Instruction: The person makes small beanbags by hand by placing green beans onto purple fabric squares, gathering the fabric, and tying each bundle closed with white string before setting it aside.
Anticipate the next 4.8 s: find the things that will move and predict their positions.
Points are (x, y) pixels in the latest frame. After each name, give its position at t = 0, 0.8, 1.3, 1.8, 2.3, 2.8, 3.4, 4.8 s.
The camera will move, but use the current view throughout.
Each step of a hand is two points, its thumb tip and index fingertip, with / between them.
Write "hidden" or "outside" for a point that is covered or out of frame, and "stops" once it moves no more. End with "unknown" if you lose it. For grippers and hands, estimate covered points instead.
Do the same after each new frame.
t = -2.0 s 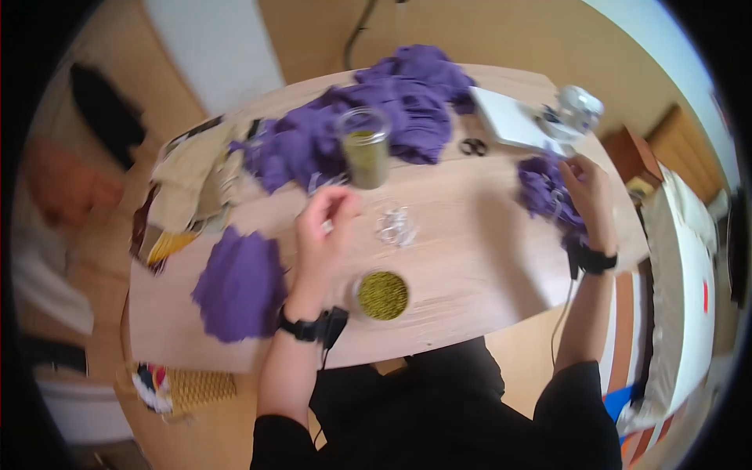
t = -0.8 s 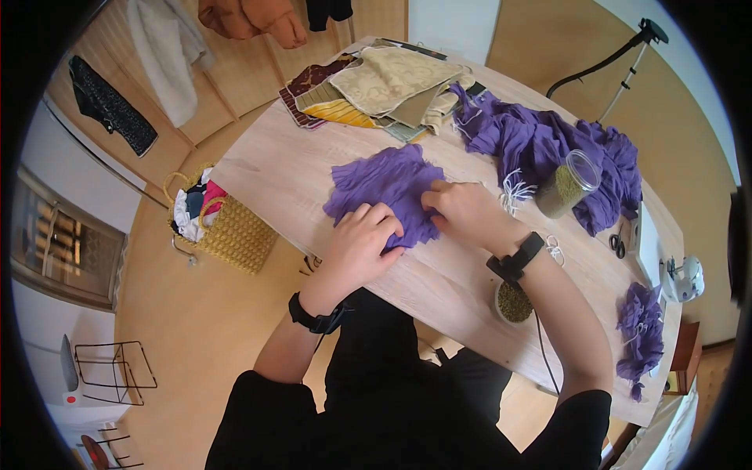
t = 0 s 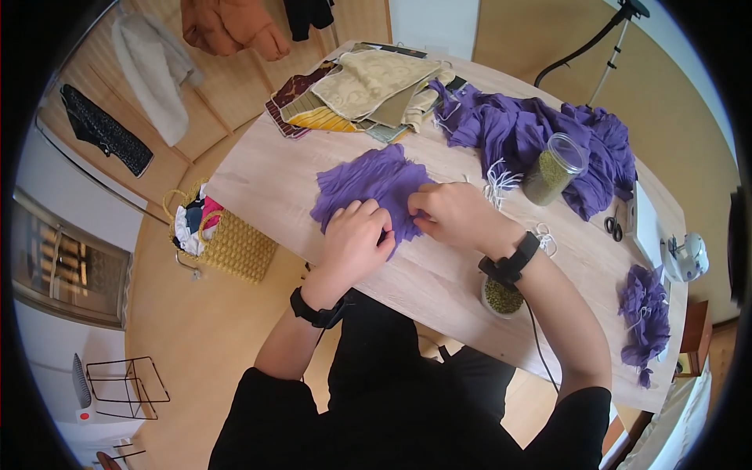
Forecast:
purple fabric square: (374, 192) (376, 191) (372, 190) (377, 212) (485, 186) (582, 214) (503, 203) (495, 194)
left hand: (391, 235)/(383, 230) (392, 235)/(381, 227) (382, 241)/(375, 232) (371, 208)/(366, 204) (469, 132)/(462, 128) (518, 163)/(530, 173) (487, 169)/(534, 176) (485, 162)/(516, 165)
right hand: (423, 221)/(421, 214) (426, 222)/(425, 215) (397, 230)/(391, 224) (392, 221)/(386, 202) (486, 179)/(476, 176) (580, 212)/(578, 205) (508, 237)/(512, 208) (512, 182)/(511, 175)

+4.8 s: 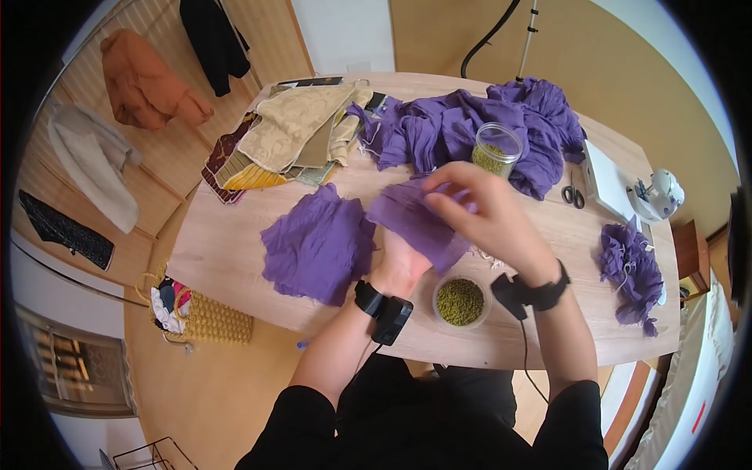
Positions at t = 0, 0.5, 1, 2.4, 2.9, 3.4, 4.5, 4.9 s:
left hand: (410, 183)/(444, 175) (395, 174)/(426, 161) (405, 180)/(439, 166) (425, 187)/(449, 182) (418, 183)/(446, 176) (418, 183)/(448, 174) (419, 183)/(442, 180) (415, 192)/(414, 208)
right hand: (437, 202)/(435, 193) (479, 300)/(480, 293) (462, 307)/(463, 301) (444, 199)/(440, 192) (464, 304)/(463, 298) (463, 306)/(461, 303) (473, 197)/(467, 190) (471, 237)/(462, 225)

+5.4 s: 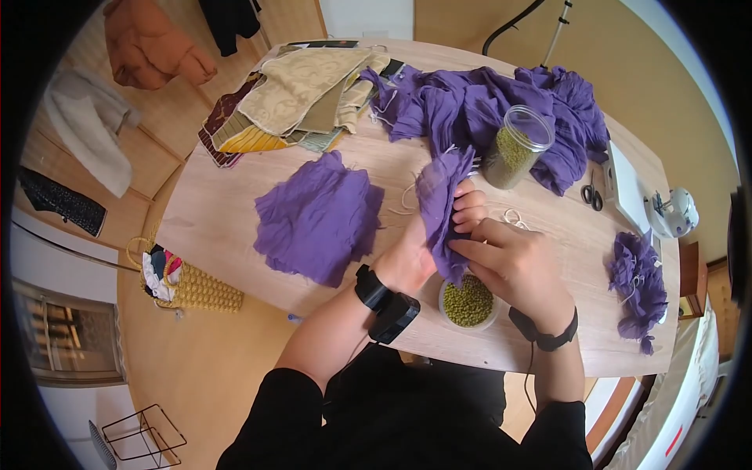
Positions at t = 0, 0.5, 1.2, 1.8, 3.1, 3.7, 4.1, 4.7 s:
purple fabric square: (441, 211) (483, 219) (492, 205) (467, 202) (457, 199) (499, 184) (495, 187) (470, 178)
left hand: (451, 177)/(450, 196) (490, 196)/(505, 187) (505, 229)/(502, 227) (502, 196)/(530, 195) (487, 186)/(481, 242) (403, 143)/(426, 160) (519, 216)/(535, 211) (465, 181)/(469, 200)
right hand: (475, 260)/(462, 247) (497, 214)/(498, 216) (519, 201)/(518, 203) (486, 254)/(498, 230) (486, 250)/(470, 256) (507, 226)/(498, 243) (503, 228)/(483, 224) (519, 224)/(510, 226)

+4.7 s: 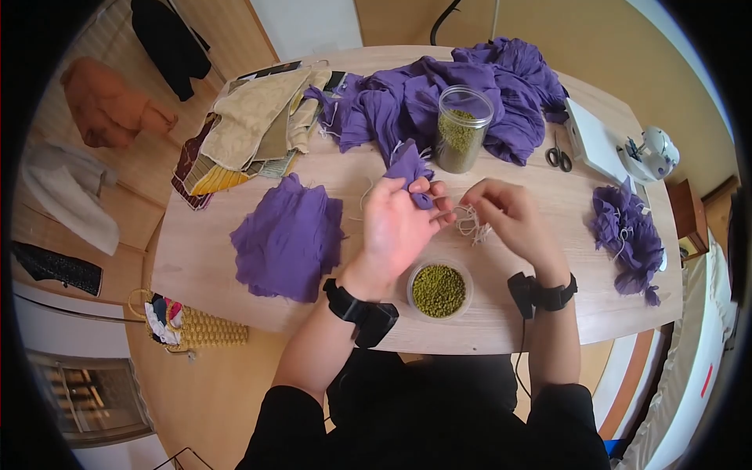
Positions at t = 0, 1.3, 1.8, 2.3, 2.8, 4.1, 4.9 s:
purple fabric square: (410, 172) (426, 157) (432, 156) (434, 157) (446, 161) (479, 227) (415, 160)
piece of white string: (468, 214) (476, 178) (476, 182) (463, 196) (468, 184) (465, 212) (442, 196)
left hand: (405, 176)/(413, 193) (432, 177)/(452, 176) (438, 181)/(456, 181) (438, 181)/(456, 182) (444, 188)/(463, 191) (461, 225)/(459, 225) (423, 178)/(438, 188)
right hand: (472, 204)/(465, 209) (495, 167)/(495, 169) (500, 169)/(501, 161) (536, 183)/(536, 178) (483, 180)/(482, 177) (476, 202)/(473, 199) (456, 207)/(451, 202)

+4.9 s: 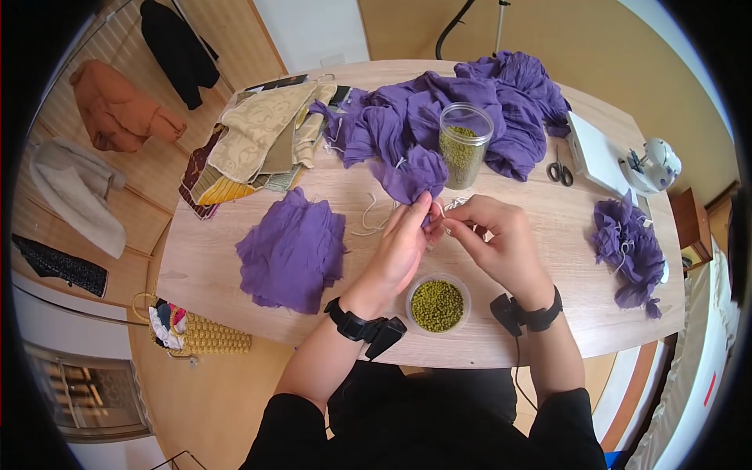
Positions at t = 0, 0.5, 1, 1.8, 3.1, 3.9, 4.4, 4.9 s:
purple fabric square: (415, 179) (422, 174) (445, 191) (457, 192) (451, 202) (447, 191) (458, 207) (453, 220)
piece of white string: (441, 214) (443, 213) (451, 219) hidden hidden (453, 212) (465, 235) (466, 239)
left hand: (423, 196)/(437, 206) (419, 191)/(438, 189) (441, 207)/(452, 206) (438, 211)/(444, 199) (444, 222)/(440, 205) (449, 225)/(442, 214) (456, 241)/(451, 236) (459, 241)/(454, 239)
right hand: (454, 225)/(450, 220) (466, 208)/(462, 203) (458, 212)/(449, 201) (464, 204)/(456, 206) (469, 202)/(458, 199) (462, 212)/(459, 215) (459, 219)/(450, 212) (459, 219)/(462, 221)

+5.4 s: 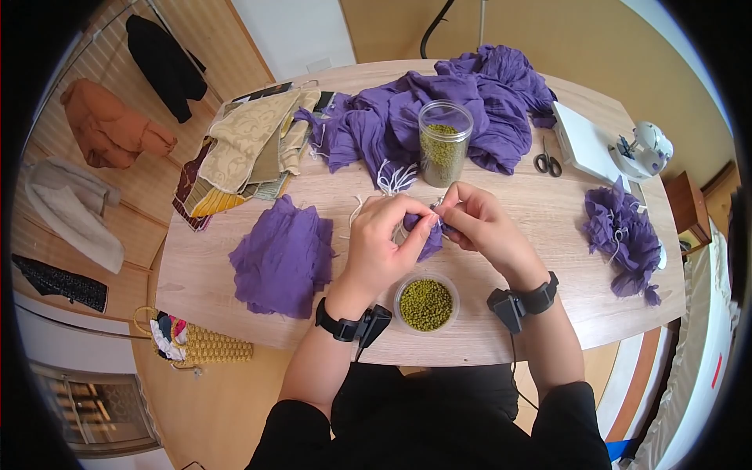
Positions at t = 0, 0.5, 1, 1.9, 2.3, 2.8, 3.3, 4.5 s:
purple fabric square: (425, 231) (422, 230) (419, 202) (419, 236) (423, 234) (424, 240) stops
piece of white string: (438, 216) (436, 215) (432, 211) (427, 202) (426, 203) (432, 209) stops
left hand: (431, 227)/(427, 218) (429, 217)/(427, 214) (427, 215)/(422, 210) (420, 205)/(419, 201) (421, 208)/(418, 198) (420, 213)/(419, 207) stops
right hand: (440, 210)/(444, 215) (438, 212)/(439, 218) (441, 204)/(437, 211) (436, 212)/(429, 209) (439, 208)/(433, 210) (438, 214)/(435, 214) (439, 214)/(437, 207) (441, 206)/(432, 208)

